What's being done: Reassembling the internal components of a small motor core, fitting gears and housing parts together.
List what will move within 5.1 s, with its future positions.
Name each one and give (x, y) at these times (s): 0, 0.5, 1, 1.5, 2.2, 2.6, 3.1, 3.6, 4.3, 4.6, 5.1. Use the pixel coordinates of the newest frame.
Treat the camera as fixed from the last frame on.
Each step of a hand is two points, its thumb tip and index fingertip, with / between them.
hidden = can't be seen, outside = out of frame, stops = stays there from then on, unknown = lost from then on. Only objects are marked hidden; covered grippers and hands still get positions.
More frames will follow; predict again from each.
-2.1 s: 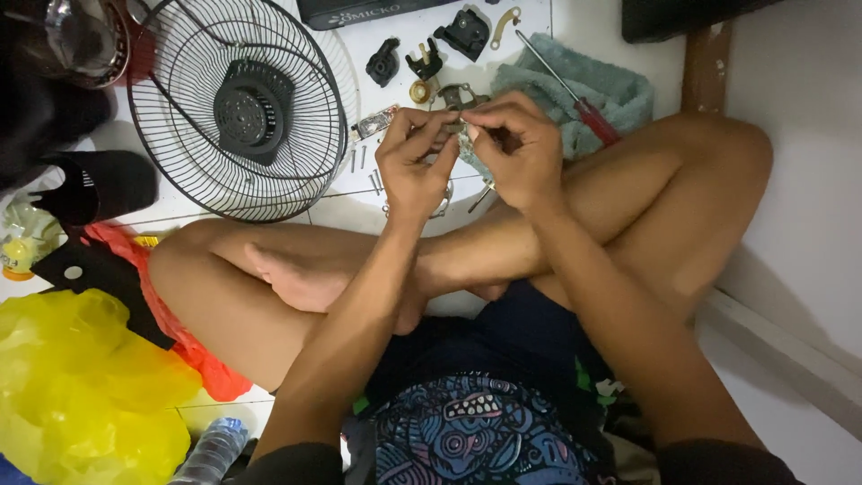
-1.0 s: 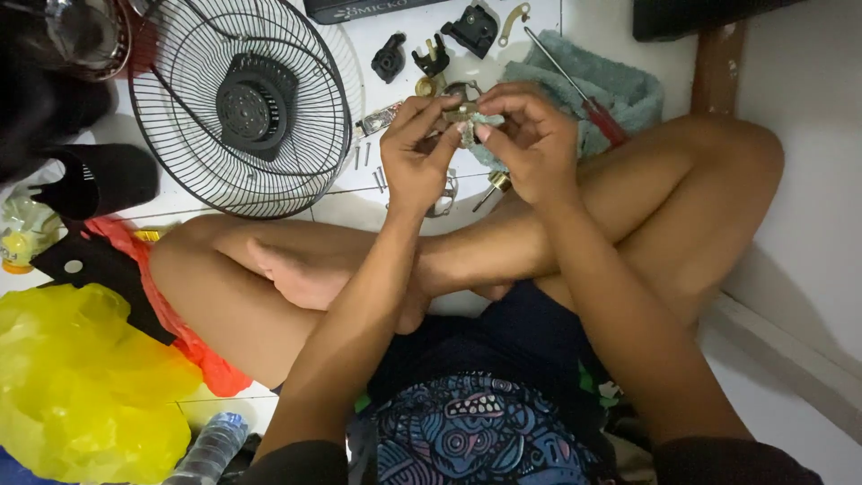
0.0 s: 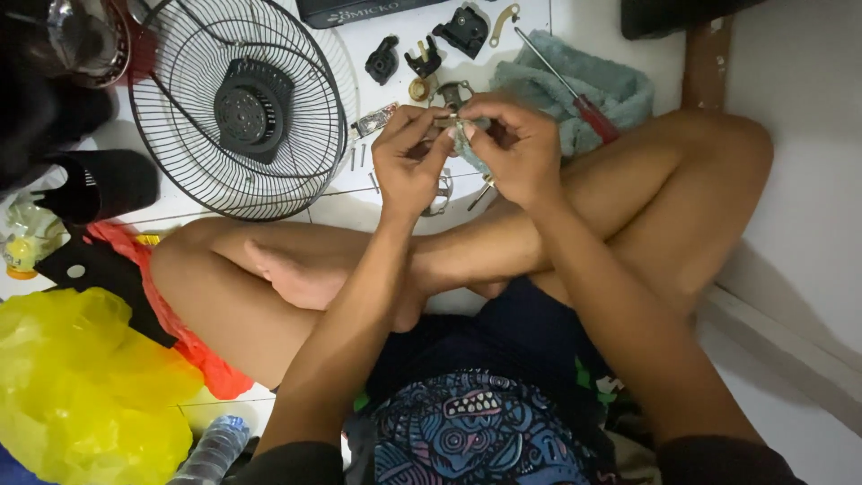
grey-green cleaning cloth: (470, 145) (483, 158) (477, 137) (478, 142) (473, 145) (470, 150) (479, 146) (478, 139) (470, 142) stops
right hand: (470, 134)/(465, 117) (473, 119)/(470, 113) (479, 129)/(482, 111) (475, 129)/(469, 104) (475, 135)/(467, 120) (471, 134)/(466, 127) (478, 116)/(469, 113) (480, 123)/(488, 103) (474, 133)/(466, 112) (477, 138)/(466, 110) (474, 136)/(472, 114)

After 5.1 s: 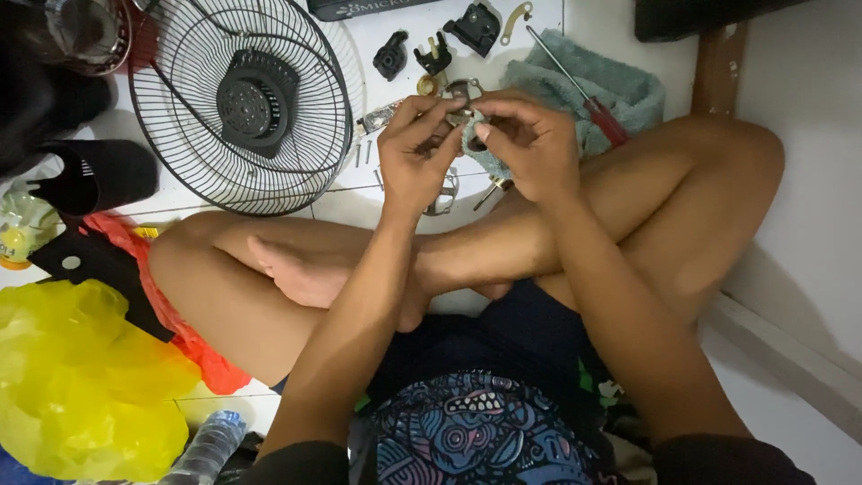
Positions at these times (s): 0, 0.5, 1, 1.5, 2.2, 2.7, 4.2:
right hand: (480, 133)/(479, 111) (483, 132)/(479, 116) (488, 124)/(487, 114) (500, 115)/(500, 102) (490, 130)/(493, 108) (485, 125)/(497, 115) (484, 129)/(482, 115)

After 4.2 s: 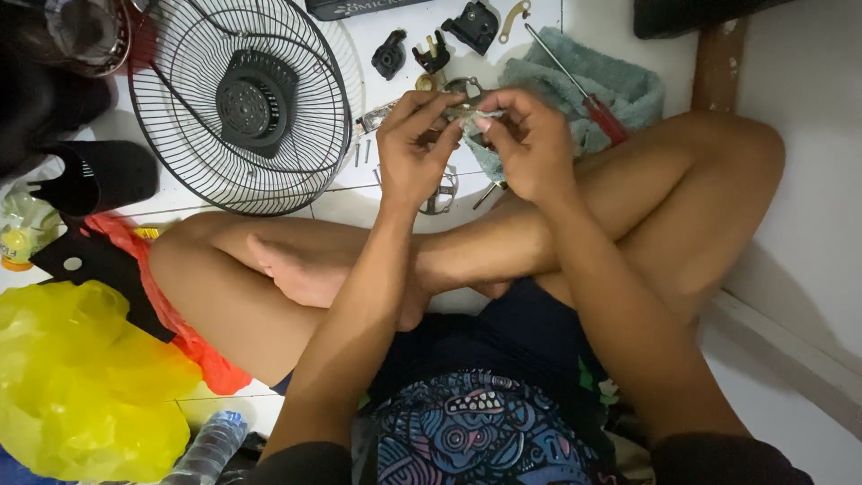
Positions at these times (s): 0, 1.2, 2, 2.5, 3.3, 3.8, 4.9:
right hand: (484, 127)/(482, 112) (492, 111)/(503, 100) (482, 123)/(488, 109) (484, 122)/(486, 109) (481, 126)/(480, 105) (477, 133)/(469, 103) (497, 111)/(491, 98)

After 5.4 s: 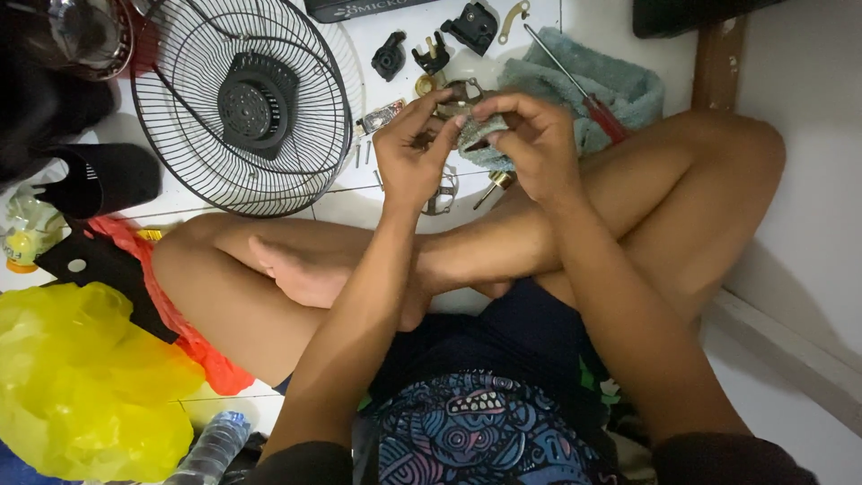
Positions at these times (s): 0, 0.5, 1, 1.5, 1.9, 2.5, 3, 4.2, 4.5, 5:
small cream plastic gear with metal shaft: (455, 109) (456, 112) (462, 114) (459, 117) (460, 118) (470, 116) (477, 115) (466, 111) stops
left hand: (459, 124)/(448, 92) (460, 128)/(452, 92) (460, 130)/(454, 97) (460, 128)/(455, 103) (462, 129)/(458, 104) (472, 124)/(468, 101) (478, 127)/(477, 103) (466, 122)/(461, 97) (465, 127)/(461, 101) (462, 131)/(465, 100)
right hand: (494, 141)/(480, 115) (477, 126)/(479, 110) (481, 124)/(474, 104) (482, 130)/(474, 112) (478, 132)/(471, 115) (489, 128)/(480, 115) (496, 115)/(489, 107) (491, 126)/(492, 104) (488, 122)/(489, 104) (482, 127)/(478, 102)

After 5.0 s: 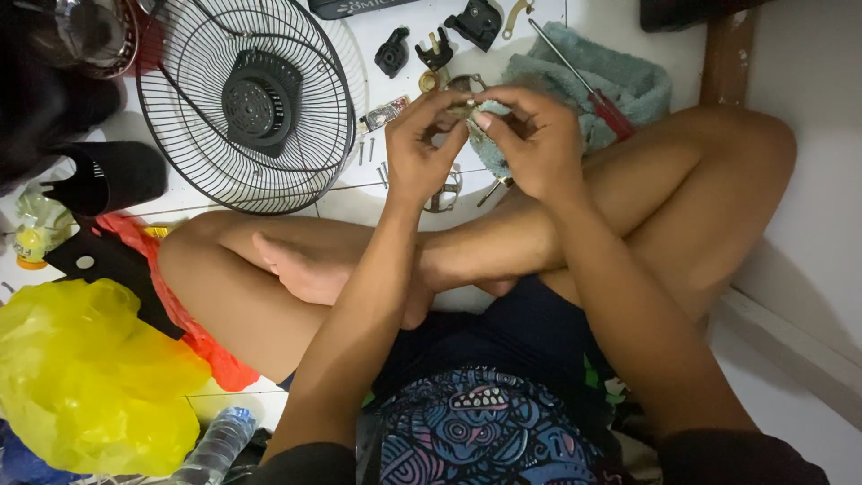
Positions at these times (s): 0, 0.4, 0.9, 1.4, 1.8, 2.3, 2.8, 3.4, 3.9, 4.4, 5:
small cream plastic gear with metal shaft: (462, 110) (458, 117) (462, 124) (465, 126) (457, 123) (453, 117) (455, 123) (458, 134) (455, 133) (458, 132) (458, 126)
left hand: (463, 127)/(465, 95) (462, 132)/(468, 102) (461, 136)/(475, 114) (467, 138)/(480, 116) (456, 144)/(469, 112) (449, 135)/(462, 106) (459, 141)/(467, 111) (466, 142)/(469, 128) (462, 142)/(464, 124) (462, 140)/(469, 123) (461, 138)/(467, 111)
right hand: (483, 122)/(479, 97) (479, 128)/(471, 105) (482, 129)/(478, 120) (484, 121)/(477, 114) (493, 121)/(495, 99) (502, 139)/(484, 102) (478, 133)/(476, 114) (471, 126)/(469, 116) (476, 137)/(469, 125) (472, 127)/(465, 119) (492, 136)/(484, 108)

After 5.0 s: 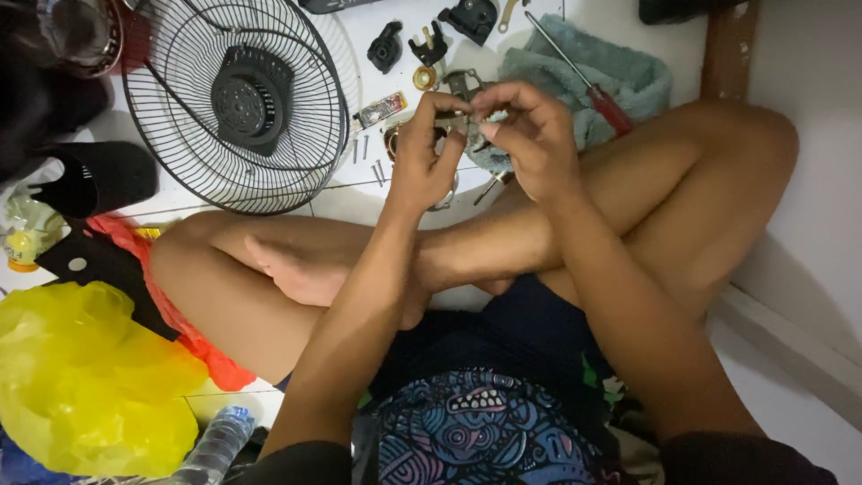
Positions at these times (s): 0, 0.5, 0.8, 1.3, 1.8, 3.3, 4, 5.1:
grey-green cleaning cloth: (482, 141) (489, 138) (493, 123) (489, 140) (493, 129) (490, 130) (490, 137) (468, 100)
left hand: (458, 135)/(464, 108) (465, 122)/(453, 67) (466, 129)/(467, 87) (468, 143)/(478, 103) (467, 148)/(473, 109) (466, 136)/(470, 91) (480, 151)/(481, 113) (443, 113)/(452, 86)
right hand: (489, 133)/(481, 105) (499, 127)/(493, 97) (486, 122)/(503, 84) (482, 122)/(487, 116) (482, 104)/(499, 104) (482, 117)/(478, 93) (478, 123)/(492, 118) (471, 129)/(462, 95)

